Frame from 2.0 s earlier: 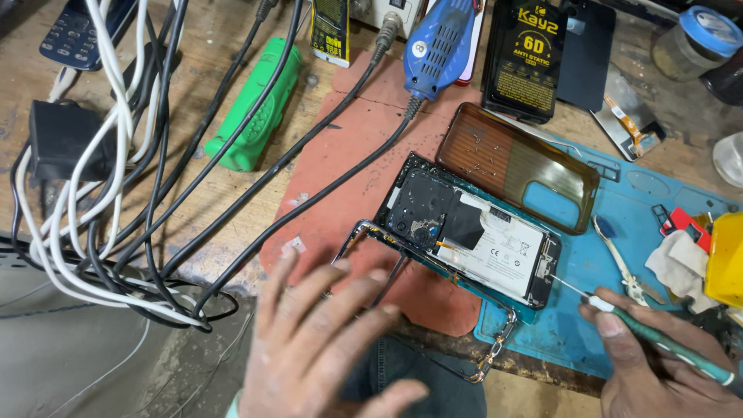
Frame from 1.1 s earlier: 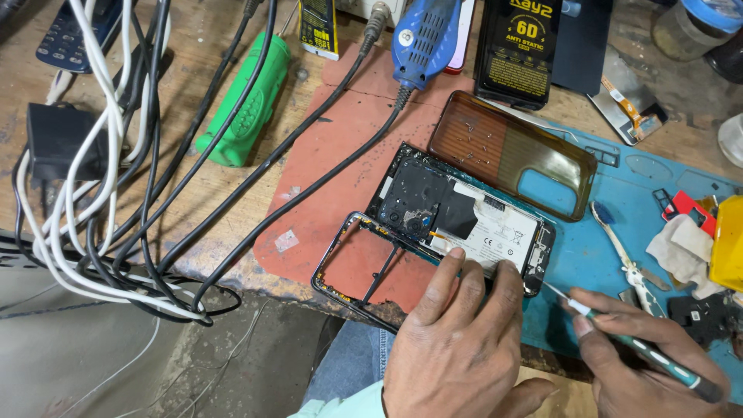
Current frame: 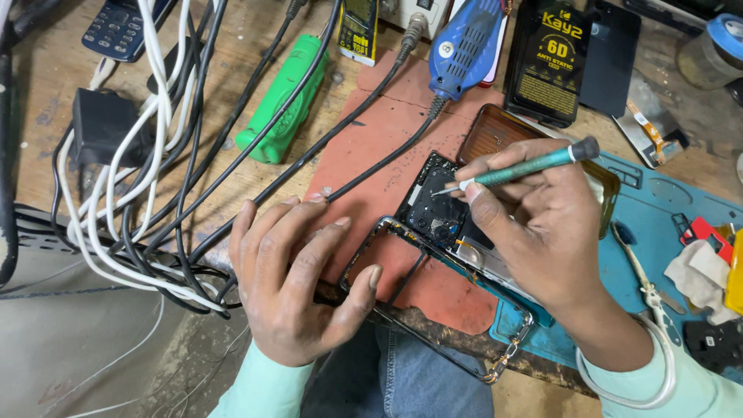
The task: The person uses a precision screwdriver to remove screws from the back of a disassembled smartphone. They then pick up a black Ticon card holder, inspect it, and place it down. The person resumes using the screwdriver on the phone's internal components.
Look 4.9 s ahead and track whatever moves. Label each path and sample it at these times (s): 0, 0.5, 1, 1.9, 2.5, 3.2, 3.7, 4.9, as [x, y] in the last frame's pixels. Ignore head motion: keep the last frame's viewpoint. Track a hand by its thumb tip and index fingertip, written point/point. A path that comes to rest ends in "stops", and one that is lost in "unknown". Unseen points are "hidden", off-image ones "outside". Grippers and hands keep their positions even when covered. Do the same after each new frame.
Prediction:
green precision screwdriver: [522, 168] [521, 172] [526, 168] [400, 173] [423, 153] [585, 82] [623, 91] [661, 194]
dark phone mid-frame: [435, 298] [435, 298] [435, 298] [435, 298] [435, 298] [435, 298] [435, 298] [523, 245]
left hand: [375, 263]/[340, 220] [378, 263]/[345, 221] [376, 265]/[340, 222] [374, 267]/[338, 223] [370, 269]/[336, 225] [367, 270]/[335, 228] [369, 272]/[336, 229] [413, 333]/[359, 255]
right hand: [476, 194]/[502, 162] [476, 194]/[502, 168] [480, 194]/[508, 164] [434, 201]/[430, 160] [430, 208]/[441, 158] [541, 143]/[581, 101] [619, 121]/[645, 120] [622, 275]/[635, 252]

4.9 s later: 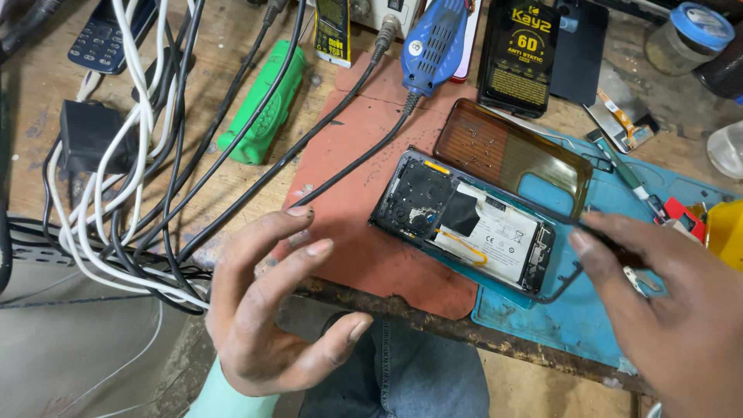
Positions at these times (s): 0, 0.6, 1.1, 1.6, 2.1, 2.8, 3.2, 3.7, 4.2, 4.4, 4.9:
smartphone with exposed battery: [467, 223] [467, 223] [468, 223] [484, 235] [466, 226] [435, 203] [419, 209] [447, 176] [556, 200] [557, 211] [553, 222]
dark phone mid-frame: [478, 225] [466, 222] [467, 223] [482, 236] [468, 230] [434, 205] [424, 202] [451, 174] [577, 198] [582, 213] [578, 229]
left hand: [375, 311]/[316, 239] [382, 306]/[354, 268] [389, 300]/[372, 265] [449, 286]/[395, 248] [455, 223]/[441, 201] [415, 199]/[405, 167] [411, 206]/[397, 170] [411, 171]/[427, 139] [524, 214]/[517, 176] [521, 218]/[517, 189] [516, 234]/[515, 206]
right hand: [583, 252]/[596, 230] [505, 293]/[560, 209] [503, 292]/[554, 197] [506, 308]/[590, 215] [472, 312]/[573, 232] [532, 255]/[541, 216] [511, 259]/[531, 214] [505, 257]/[530, 216] [661, 220]/[633, 182] [662, 231]/[630, 196] [663, 249]/[623, 215]

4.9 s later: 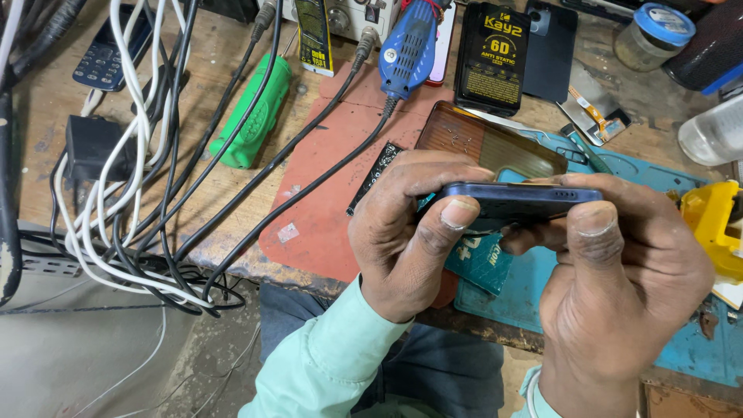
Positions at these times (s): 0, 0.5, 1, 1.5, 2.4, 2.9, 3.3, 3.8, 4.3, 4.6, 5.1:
smartphone with exposed battery: [513, 202] [520, 197] [527, 194] [575, 205] [479, 222] [480, 226] [479, 218] [482, 223] [470, 223] [468, 231] [474, 231]
dark phone mid-frame: [517, 197] [523, 194] [529, 192] [575, 205] [479, 222] [480, 226] [479, 218] [482, 223] [470, 223] [468, 231] [474, 231]
left hand: [467, 207]/[471, 186] [457, 203]/[459, 181] [455, 201]/[460, 185] [459, 251]/[448, 188] [402, 237]/[406, 205] [406, 245]/[407, 214] [392, 245]/[382, 212] [385, 245]/[384, 224] [419, 258]/[405, 210] [450, 243]/[444, 220] [480, 250]/[467, 213]
right hand: [595, 212]/[571, 190] [599, 203]/[573, 185] [605, 198]/[579, 185] [716, 217]/[669, 212] [558, 234]/[566, 206] [552, 231]/[566, 210] [407, 246]/[417, 200] [403, 245]/[415, 219] [472, 236]/[481, 199] [475, 241]/[485, 216] [539, 235]/[548, 207]

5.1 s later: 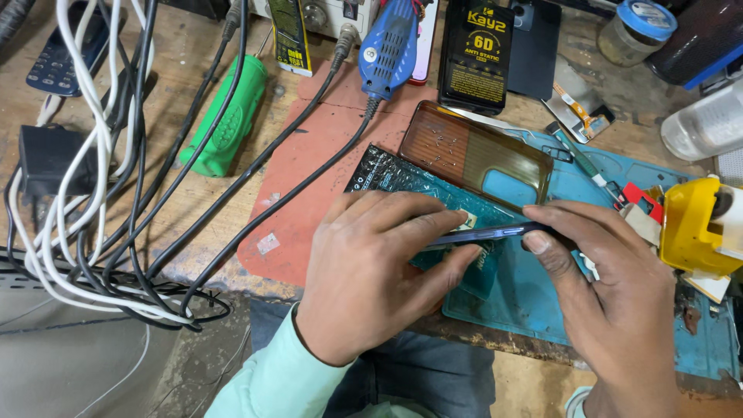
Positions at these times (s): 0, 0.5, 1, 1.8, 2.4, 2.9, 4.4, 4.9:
smartphone with exposed battery: [464, 237] [465, 237] [452, 237] [475, 246] [589, 262] [508, 266] [506, 288] [507, 284]
dark phone mid-frame: [464, 237] [465, 237] [452, 237] [475, 246] [589, 267] [506, 278] [506, 297] [507, 294]
left hand: [470, 259]/[456, 221] [479, 250]/[465, 228] [526, 249]/[514, 237] [485, 268]/[463, 243] [500, 271]/[500, 229] [451, 315]/[458, 255] [436, 345]/[440, 303] [438, 344]/[446, 294]
right hand: [531, 238]/[539, 210] [548, 244]/[553, 210] [549, 249]/[553, 226] [554, 259]/[557, 225] [709, 306]/[671, 263] [545, 315]/[549, 270] [547, 350]/[552, 303] [554, 349]/[562, 302]

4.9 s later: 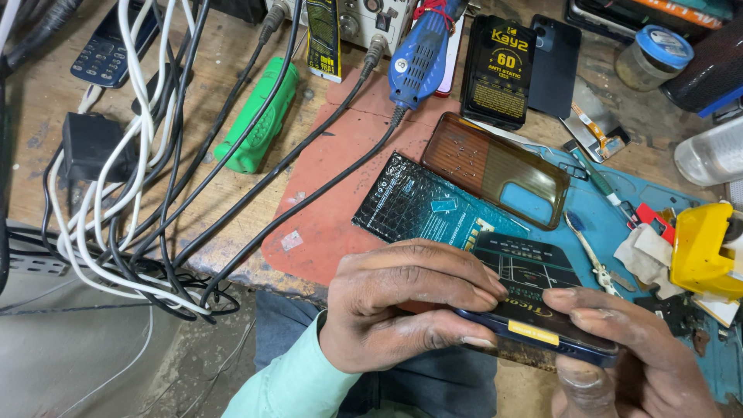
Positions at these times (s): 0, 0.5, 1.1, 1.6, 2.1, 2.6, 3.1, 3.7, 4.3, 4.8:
smartphone with exposed battery: [534, 293] [493, 273] [494, 272] [481, 276] [477, 310] [503, 276] [490, 266] [480, 258] [474, 259] [452, 249]
dark phone mid-frame: [534, 302] [493, 281] [494, 281] [484, 285] [473, 315] [503, 281] [490, 273] [480, 263] [474, 263] [452, 249]
left hand: [474, 345]/[482, 297] [478, 356]/[481, 299] [483, 356]/[493, 311] [461, 336]/[455, 287] [425, 367]/[410, 307] [442, 296]/[438, 249] [448, 290]/[443, 259] [445, 281]/[441, 239] [449, 278]/[442, 227] [466, 272]/[456, 227]
right hand: [574, 361]/[583, 315] [517, 347]/[539, 309] [523, 345]/[547, 317] [525, 364]/[536, 317] [520, 373]/[536, 311] [482, 297]/[495, 266] [476, 291]/[483, 262] [508, 285]/[520, 256] [503, 284]/[516, 257] [542, 273]/[530, 262]

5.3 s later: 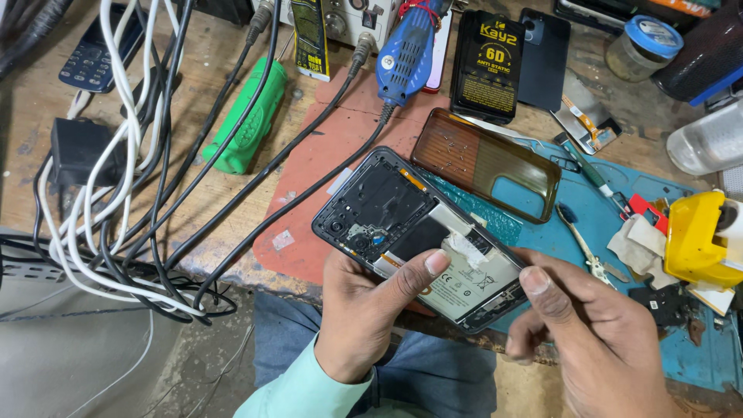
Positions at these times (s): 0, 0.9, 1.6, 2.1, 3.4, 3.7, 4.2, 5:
smartphone with exposed battery: [424, 240] [425, 263] [389, 252] [402, 282] [407, 332] [381, 304] [370, 282] [378, 290]
dark phone mid-frame: [424, 240] [425, 263] [389, 252] [402, 282] [407, 326] [381, 304] [370, 282] [378, 290]
left hand: [437, 261]/[440, 235] [447, 272]/[437, 227] [449, 275]/[432, 245] [461, 288]/[416, 235] [458, 307]/[400, 272] [430, 311]/[360, 242] [403, 290]/[339, 218] [392, 305]/[337, 218]
right hand: [536, 276]/[517, 260] [493, 324]/[570, 280] [494, 280]/[511, 254] [480, 266]/[505, 247] [489, 303]/[523, 275] [471, 304]/[492, 291] [478, 300]/[469, 263] [479, 327]/[455, 285]

